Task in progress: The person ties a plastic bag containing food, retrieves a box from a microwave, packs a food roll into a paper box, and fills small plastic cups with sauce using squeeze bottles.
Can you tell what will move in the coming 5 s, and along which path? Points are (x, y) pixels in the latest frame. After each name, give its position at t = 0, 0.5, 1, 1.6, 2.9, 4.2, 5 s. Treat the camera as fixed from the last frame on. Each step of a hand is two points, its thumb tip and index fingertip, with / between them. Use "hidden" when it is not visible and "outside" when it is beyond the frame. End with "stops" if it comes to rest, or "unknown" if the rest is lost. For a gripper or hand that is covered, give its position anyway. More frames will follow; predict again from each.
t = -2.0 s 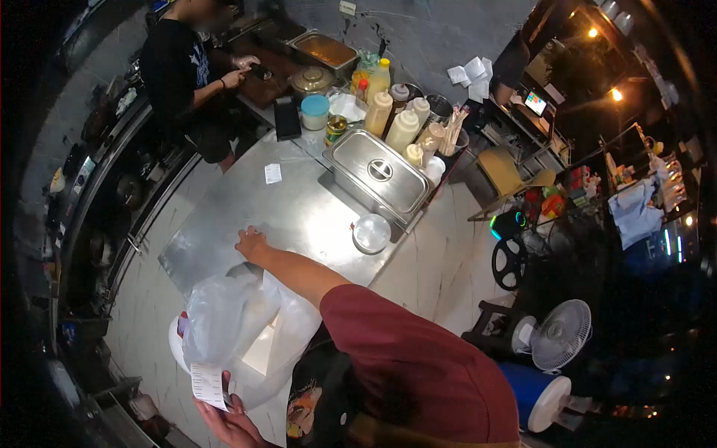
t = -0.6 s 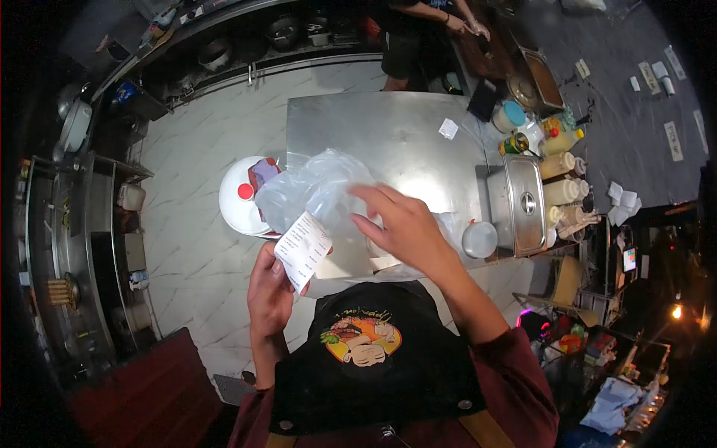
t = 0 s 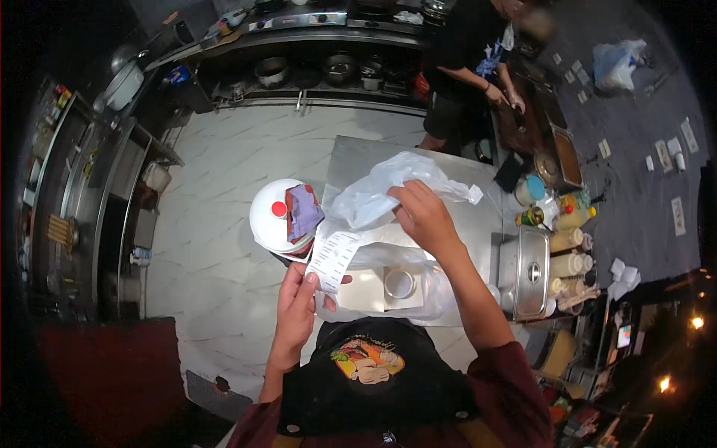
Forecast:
printed paper receipt: (332, 260) (353, 279) (344, 280) (392, 271) (481, 303) stops
empty bluish plastic bag: (387, 188) (376, 207) (410, 186) (453, 207) stops
white plastic bag with boxed food: (387, 286) (387, 286) (387, 286) (387, 286) (380, 293) (400, 283) (433, 271)
left hand: (310, 272)/(320, 271) (338, 296)/(339, 297) (330, 290)/(335, 287) (371, 287)/(372, 286) (321, 285)/(315, 263) (381, 250)/(381, 242) (449, 282)/(426, 305)
right hand: (392, 215)/(394, 198) (375, 215)/(386, 194) (427, 182)/(440, 161) (415, 257)/(409, 253) (492, 300)/(494, 301) (429, 321)/(440, 330) (432, 308)/(424, 306)

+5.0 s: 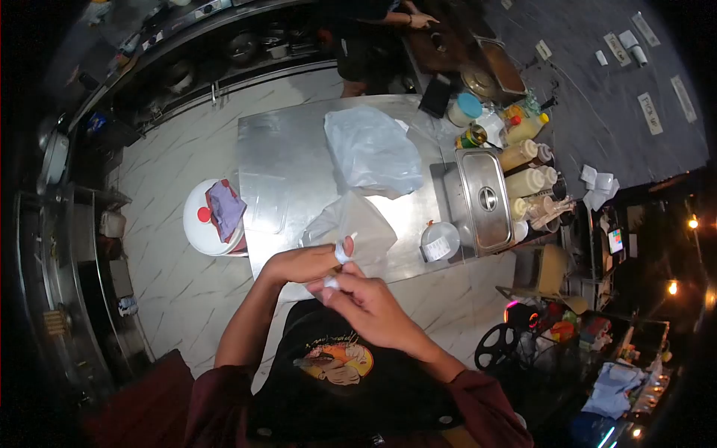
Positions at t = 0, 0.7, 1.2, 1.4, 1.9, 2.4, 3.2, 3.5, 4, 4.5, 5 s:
white plastic bag with boxed food: (353, 232) (343, 233) (347, 233) (345, 237) (341, 246) (342, 246) (343, 235) (331, 235) (343, 239) (337, 236) (337, 237)
left hand: (354, 249)/(345, 277) (331, 270)/(333, 245) (325, 253)/(326, 254) (322, 255)/(322, 265) (298, 259)/(280, 265) (292, 255)/(282, 260) (353, 283)/(329, 220) (349, 274)/(340, 227) (343, 248)/(346, 215) (333, 249)/(336, 221) (326, 253)/(327, 240)
right hand: (328, 291)/(322, 289) (348, 258)/(360, 262) (340, 259)/(360, 269) (346, 263)/(361, 271) (380, 258)/(379, 259) (383, 261)/(384, 262) (354, 261)/(365, 262) (343, 256)/(355, 242) (359, 249)/(361, 233) (348, 253)/(355, 246) (361, 220)/(376, 232)

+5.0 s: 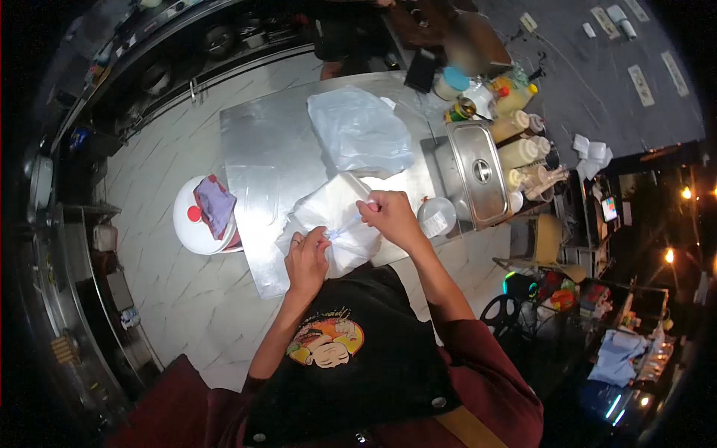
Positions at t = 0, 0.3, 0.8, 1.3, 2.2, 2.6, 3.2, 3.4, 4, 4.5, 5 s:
printed paper receipt: (435, 224) (435, 224) (435, 224) (433, 225) (435, 216) (439, 216) (362, 213) (361, 211) (359, 211) (349, 212) (349, 212)
stack of clear round plastic lids: (437, 216) (437, 216) (437, 216) (437, 216) (437, 216) (437, 216) (437, 216) (437, 216) (417, 244) (415, 249) (422, 238)
clear round plastic lid: hidden hidden hidden hidden hidden hidden (332, 201) (370, 253) (387, 254) hidden hidden
left hand: (326, 242)/(325, 228) (329, 242)/(328, 240) (331, 243)/(336, 234) (309, 235)/(312, 237) (402, 206)/(401, 176) (424, 200)/(422, 193) (292, 173)/(304, 190) (344, 225)/(337, 238) (374, 226)/(361, 228) (411, 216)/(412, 214) (429, 222)/(432, 211)
right hand: (359, 205)/(376, 216) (335, 229)/(349, 238) (352, 237)/(355, 228) (436, 229)/(427, 235) (448, 213)/(444, 214) (457, 213)/(453, 213) (372, 202)/(376, 203) (368, 199)/(374, 198) (432, 224)/(441, 214) (424, 247)/(438, 240) (445, 244)/(445, 236)

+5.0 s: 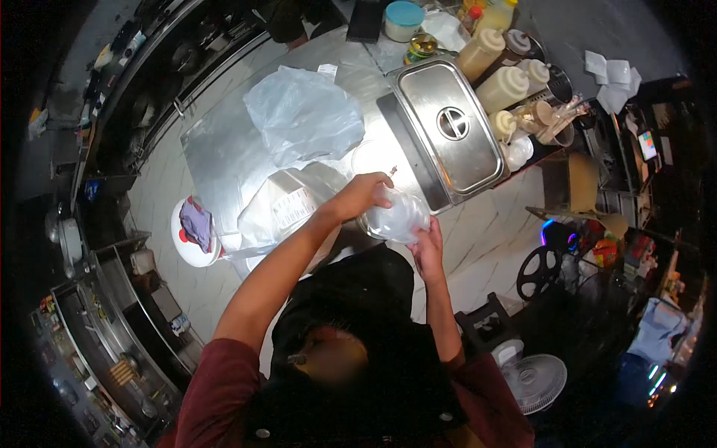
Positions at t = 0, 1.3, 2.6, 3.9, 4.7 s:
stack of clear round plastic lids: (397, 216) (431, 405) (681, 294) (661, 296) (661, 298)
left hand: (386, 203)/(389, 189) (379, 274)/(385, 253) (638, 271)/(636, 260) (608, 210)/(594, 210) (597, 230)/(586, 232)
right hand: (416, 226)/(418, 214) (400, 322)/(434, 271) (634, 281)/(649, 264) (668, 285)/(669, 298) (668, 289)/(668, 297)

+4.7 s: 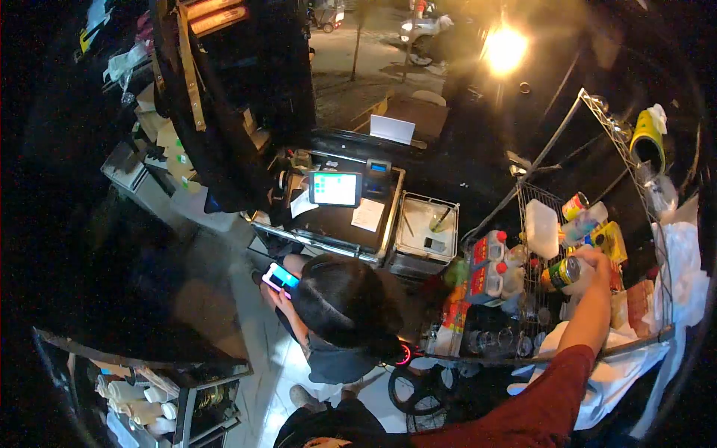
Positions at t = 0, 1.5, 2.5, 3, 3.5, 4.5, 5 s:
left hand: (267, 424)/(272, 426) (205, 396)/(213, 398) outside outside outside unknown
right hand: (578, 250)/(593, 246) (137, 326)/(139, 324) (129, 410)/(136, 416) outside unknown

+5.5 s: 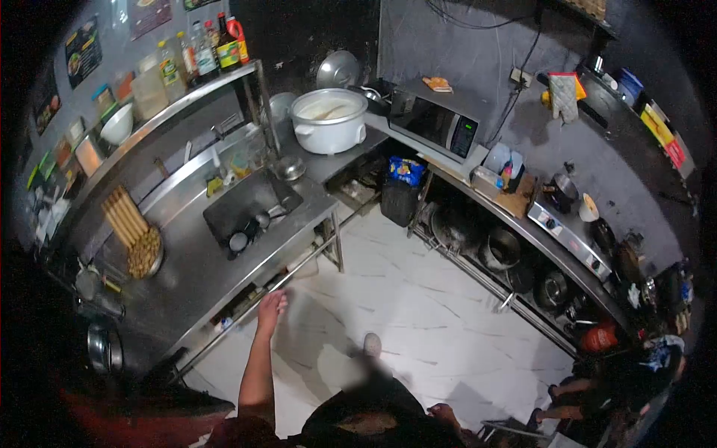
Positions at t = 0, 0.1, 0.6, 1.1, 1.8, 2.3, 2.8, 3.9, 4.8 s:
microwave door: (421, 119) (421, 119) (421, 119) (421, 119) (418, 116) (389, 119) (392, 109) stops
white paper food box: hidden hidden hidden hidden (430, 119) (430, 119) (430, 119) (436, 129) (435, 139)
left hand: (279, 296)/(284, 297) (300, 275)/(304, 275) (341, 215)/(344, 217) (449, 128)/(446, 128) (453, 134)/(438, 135) (401, 131)/(380, 125) (360, 141)/(361, 145) (429, 121)/(427, 118) (420, 117)/(415, 116)
right hand: (427, 405)/(423, 407) (425, 388)/(422, 390) (432, 249)/(435, 251) (448, 253)/(447, 254) (499, 266)/(500, 277) (457, 191)/(454, 195) (428, 118)/(421, 116) (438, 136)/(434, 136) (445, 146)/(441, 152)

